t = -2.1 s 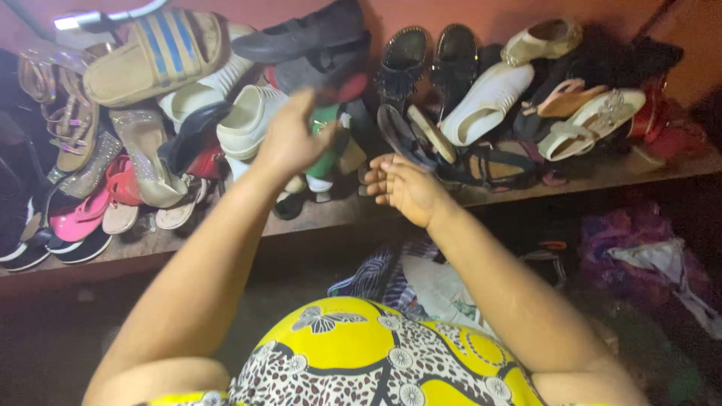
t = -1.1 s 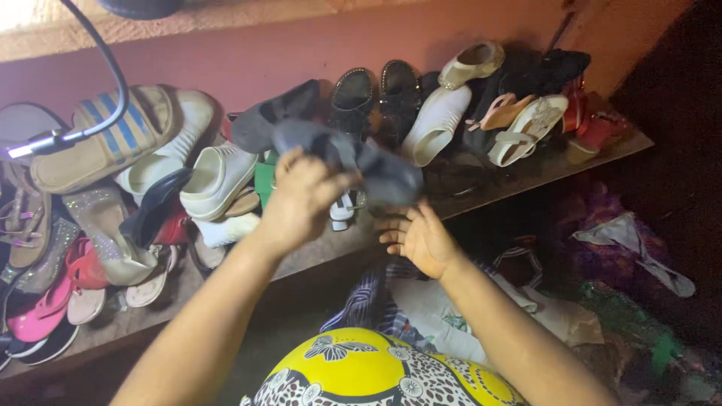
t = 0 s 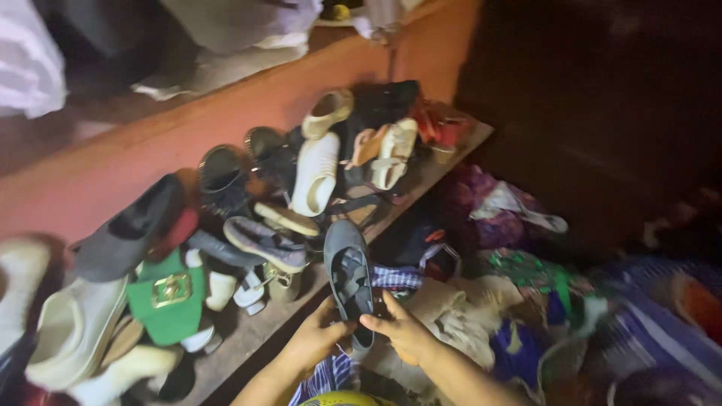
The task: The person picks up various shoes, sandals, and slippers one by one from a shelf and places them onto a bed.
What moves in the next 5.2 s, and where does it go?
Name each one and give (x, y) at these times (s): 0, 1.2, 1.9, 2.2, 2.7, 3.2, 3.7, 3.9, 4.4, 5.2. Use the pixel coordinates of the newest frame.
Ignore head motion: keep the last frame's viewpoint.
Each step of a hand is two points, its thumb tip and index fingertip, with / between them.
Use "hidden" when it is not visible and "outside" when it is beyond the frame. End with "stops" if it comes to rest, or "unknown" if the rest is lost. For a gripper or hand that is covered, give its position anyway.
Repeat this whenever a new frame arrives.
dark grey flat shoe: (351, 282) outside outside outside outside outside outside outside hidden hidden
left hand: (353, 326)/(352, 297) outside outside outside outside outside outside outside outside (350, 307)/(364, 303)
right hand: (366, 319)/(370, 292) outside outside outside outside outside outside outside outside (412, 331)/(399, 326)

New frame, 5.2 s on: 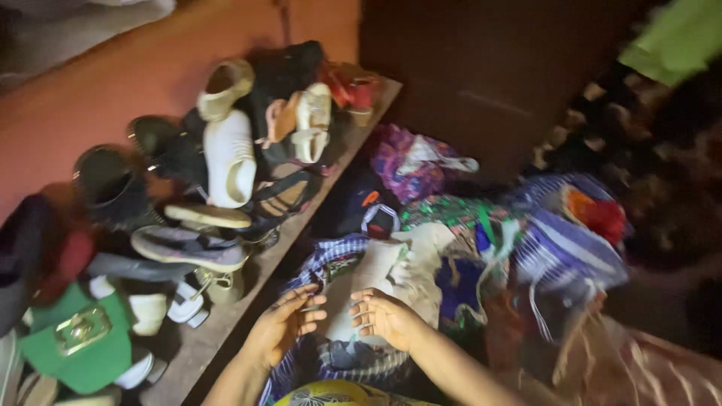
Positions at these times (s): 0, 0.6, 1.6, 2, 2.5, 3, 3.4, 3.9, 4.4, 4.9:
white strap shoe with butterfly: (312, 122) (312, 122) (319, 113) (315, 110) (296, 142) (271, 219) (291, 227) (294, 236) (299, 245) (305, 260)
pink sandal: (281, 118) (281, 118) (290, 113) (282, 106) (198, 202) (206, 223) (208, 242) stops
left hand: (302, 297)/(316, 289) (292, 258)/(299, 252) (288, 114)/(284, 108) (277, 115)/(272, 106) (208, 218)/(203, 195) (223, 265)/(207, 249) (311, 265)/(288, 250) (312, 271)/(297, 253) (300, 291)/(299, 268) (307, 310)/(304, 280)
right hand: (369, 301)/(355, 299) (353, 204)/(340, 209) (325, 137)/(329, 132) (324, 135)/(329, 130) (315, 164)/(317, 156) (300, 229)/(300, 221) (321, 249)/(312, 238) (332, 265)/(318, 251) (317, 291)/(316, 265) (361, 349)/(352, 303)

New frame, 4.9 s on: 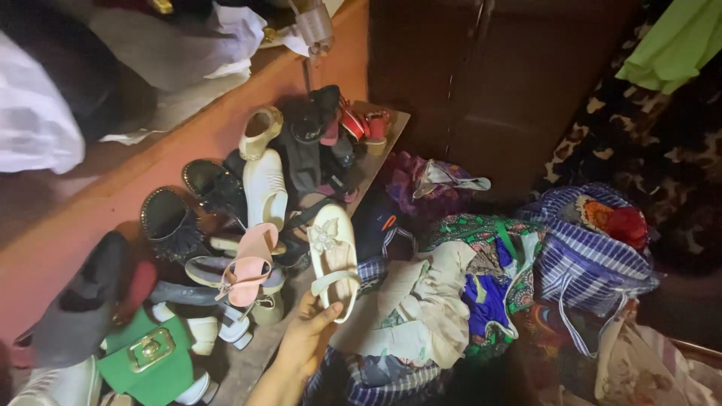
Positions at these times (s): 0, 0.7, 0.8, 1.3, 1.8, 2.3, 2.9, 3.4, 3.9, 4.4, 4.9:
white strap shoe with butterfly: (334, 261) (511, 348) (550, 388) outside outside outside outside outside outside hidden hidden
left hand: (338, 306)/(333, 281) (499, 400)/(495, 362) outside/(531, 397) outside outside outside outside outside outside (488, 383)/(496, 371) (380, 317)/(389, 306)
right hand: (390, 329)/(379, 291) outside outside outside outside outside outside outside outside outside (403, 320)/(394, 322)

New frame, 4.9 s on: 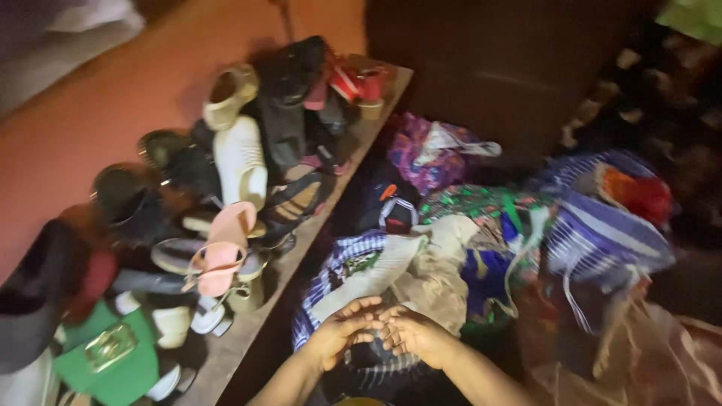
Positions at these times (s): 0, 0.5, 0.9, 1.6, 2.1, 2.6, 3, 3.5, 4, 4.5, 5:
dark grey flat shoe: (32, 295) (32, 295) (32, 295) (32, 295) outside (66, 295) (110, 391) outside outside outside outside
left hand: (368, 317)/(379, 302) (302, 312)/(308, 295) (237, 357)/(232, 335) (30, 370)/(0, 356) outside (0, 366)/(7, 340) outside outside outside outside outside
right hand: (395, 318)/(384, 319) (333, 295)/(323, 303) (278, 321)/(273, 328) (112, 302)/(105, 304) (120, 300)/(112, 301) (174, 249)/(160, 272) (178, 296)/(174, 319) outside outside outside outside

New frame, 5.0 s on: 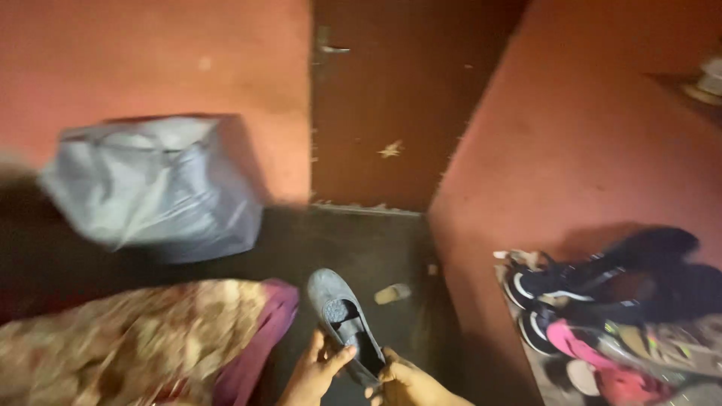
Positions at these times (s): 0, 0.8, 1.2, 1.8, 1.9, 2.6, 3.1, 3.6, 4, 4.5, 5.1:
dark grey flat shoe: (345, 325) (211, 359) (146, 387) (111, 393) (103, 386) (125, 320) stops
left hand: (350, 351)/(339, 329) (263, 365)/(235, 338) (249, 381)/(237, 368) (206, 373)/(198, 367) (204, 370)/(192, 362) (252, 374)/(247, 351) (316, 345)/(319, 310) (466, 382)/(479, 350) outside outside outside
right hand: (383, 378)/(364, 358) (290, 332)/(287, 341) (254, 355)/(246, 350) (246, 367)/(244, 363) (234, 369)/(234, 358) (259, 357)/(254, 339) (322, 342)/(319, 322) (472, 373)/(460, 352) outside outside outside

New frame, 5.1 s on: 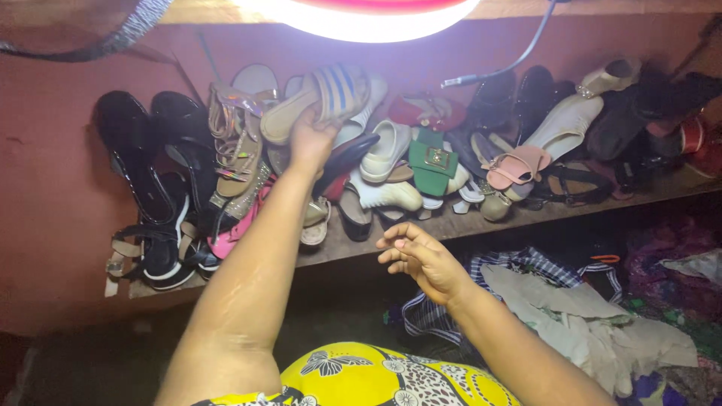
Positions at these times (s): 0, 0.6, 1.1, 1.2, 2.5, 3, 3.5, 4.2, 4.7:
beige slide with blue stripes: (316, 104) (286, 184) (284, 288) (277, 301) outside outside outside outside outside
left hand: (339, 121)/(326, 100) (306, 227)/(301, 212) (336, 343)/(323, 330) (336, 367)/(317, 350) outside outside outside outside outside
right hand: (400, 243)/(391, 238) (397, 250)/(382, 245) (353, 296)/(331, 291) (344, 304)/(323, 304) outside outside outside outside outside

